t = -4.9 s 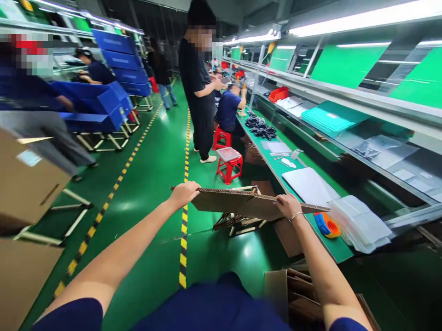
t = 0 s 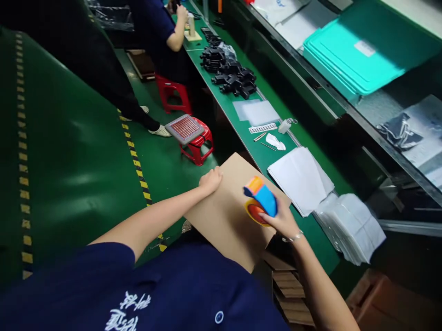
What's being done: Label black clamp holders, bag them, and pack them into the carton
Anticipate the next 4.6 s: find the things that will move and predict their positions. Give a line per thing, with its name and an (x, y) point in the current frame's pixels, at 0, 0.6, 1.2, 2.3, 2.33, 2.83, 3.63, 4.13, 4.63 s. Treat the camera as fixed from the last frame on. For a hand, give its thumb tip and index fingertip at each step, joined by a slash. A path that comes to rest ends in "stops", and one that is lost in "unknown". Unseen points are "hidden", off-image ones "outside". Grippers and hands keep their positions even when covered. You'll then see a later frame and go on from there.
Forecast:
brown cardboard carton: (231, 211) (221, 210) (221, 210) (228, 204) (228, 204) (232, 210) (247, 212) (247, 208) (239, 207)
blue and orange tape dispenser: (260, 200) (241, 195) (246, 198) (240, 194) (240, 194) (235, 191) (290, 253) (281, 245) (287, 270)
left hand: (222, 174)/(220, 171) (220, 178)/(221, 183) (201, 160)/(196, 159) (204, 175)/(205, 174) (203, 176)/(204, 175) (218, 171)/(216, 172) (288, 219)/(292, 207) (278, 246)/(280, 244) (297, 256)/(296, 250)
right hand: (265, 213)/(271, 194) (236, 208)/(240, 187) (243, 210)/(239, 191) (234, 199)/(231, 185) (234, 199)/(230, 184) (236, 204)/(234, 186) (312, 273)/(299, 251) (295, 255)/(292, 247) (295, 278)/(299, 269)

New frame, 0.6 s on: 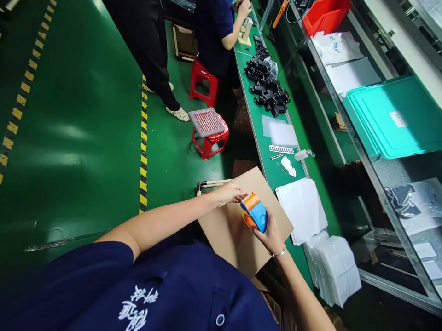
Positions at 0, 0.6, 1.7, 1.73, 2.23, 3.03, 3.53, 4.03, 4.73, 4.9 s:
brown cardboard carton: (238, 225) (238, 225) (241, 218) (241, 218) (244, 225) (260, 232) (255, 226) (248, 222) stops
blue and orange tape dispenser: (254, 212) (258, 217) (251, 209) (251, 209) (248, 206) (279, 279) (269, 268) (268, 293) (264, 315) (264, 322)
left hand: (247, 194)/(246, 198) (231, 169)/(228, 166) (223, 180)/(223, 179) (222, 181)/(222, 179) (239, 182)/(235, 181) (290, 249)/(296, 238) (270, 270)/(271, 267) (284, 283)/(284, 277) (310, 325)/(294, 317) outside/(295, 323)
right hand: (253, 226)/(262, 208) (259, 231)/(259, 210) (250, 216)/(250, 200) (251, 216)/(250, 200) (253, 222)/(254, 203) (299, 306)/(292, 281) (283, 282)/(280, 273) (277, 305)/(282, 296) outside outside

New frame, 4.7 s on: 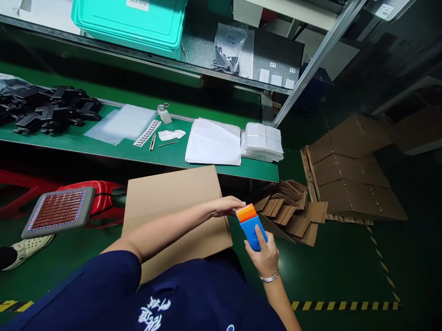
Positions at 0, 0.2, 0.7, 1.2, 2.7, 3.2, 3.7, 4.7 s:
brown cardboard carton: (178, 213) (178, 213) (178, 213) (185, 216) (180, 221) (180, 221) (197, 214) hidden
blue and orange tape dispenser: (251, 228) (254, 231) (255, 235) (240, 232) (244, 306) (123, 327) (107, 292) (121, 314)
left hand: (250, 205)/(247, 212) (251, 210)/(249, 215) (228, 175)/(226, 176) (218, 163)/(216, 159) (242, 280)/(240, 277) (147, 233)/(142, 231) (142, 174)/(144, 170) unknown
right hand: (250, 239)/(258, 225) (253, 242)/(259, 229) (251, 246)/(256, 226) (240, 238)/(244, 219) (242, 321)/(249, 294) outside/(127, 324) (89, 315)/(117, 280) (115, 316)/(131, 305)

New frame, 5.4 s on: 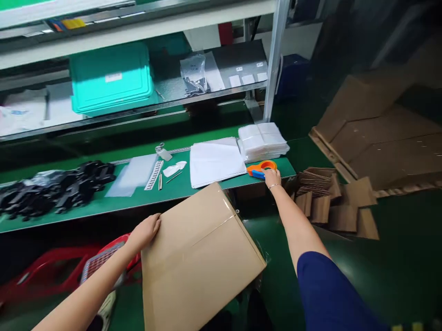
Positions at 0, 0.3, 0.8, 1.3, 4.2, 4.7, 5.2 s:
brown cardboard carton: (199, 257) (202, 259) (203, 259) (199, 259) (229, 250) (223, 264) (215, 284)
left hand: (161, 219)/(165, 218) (199, 194)/(201, 192) (219, 185)/(218, 186) (215, 185)/(213, 180) unknown
right hand: (262, 173)/(259, 171) (277, 201)/(275, 195) (260, 257)/(255, 246) (247, 225)/(243, 214) (288, 306)/(281, 280) unknown

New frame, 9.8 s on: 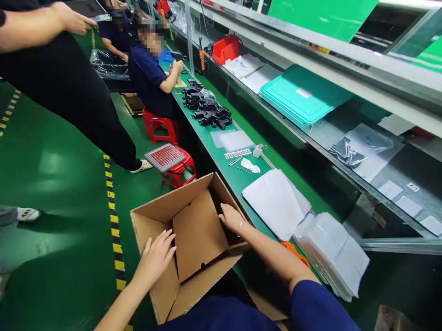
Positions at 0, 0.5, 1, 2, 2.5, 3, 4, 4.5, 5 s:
brown cardboard carton: (190, 246) (204, 225) (204, 225) (204, 225) (204, 225) (204, 225) (206, 230) (201, 231) (201, 231)
flat cardboard insert sheet: (200, 234) (214, 231) stops
white liner sheet: (276, 202) (276, 202) (273, 204) (271, 205) (271, 204) (271, 203) (254, 190) (207, 224) (207, 225)
left hand: (171, 246)/(174, 236) (233, 212)/(234, 209) (264, 194)/(262, 196) (262, 189)/(258, 187) (268, 191)/(265, 195) (269, 192)/(266, 194) (245, 171)/(245, 170) (179, 217)/(175, 219) unknown
right hand: (221, 212)/(222, 207) (253, 199)/(254, 197) (262, 198)/(263, 200) (265, 197)/(268, 200) (269, 197)/(267, 198) (270, 193)/(268, 194) (265, 222)/(260, 214) (237, 187)/(236, 174) (204, 235)/(202, 230)

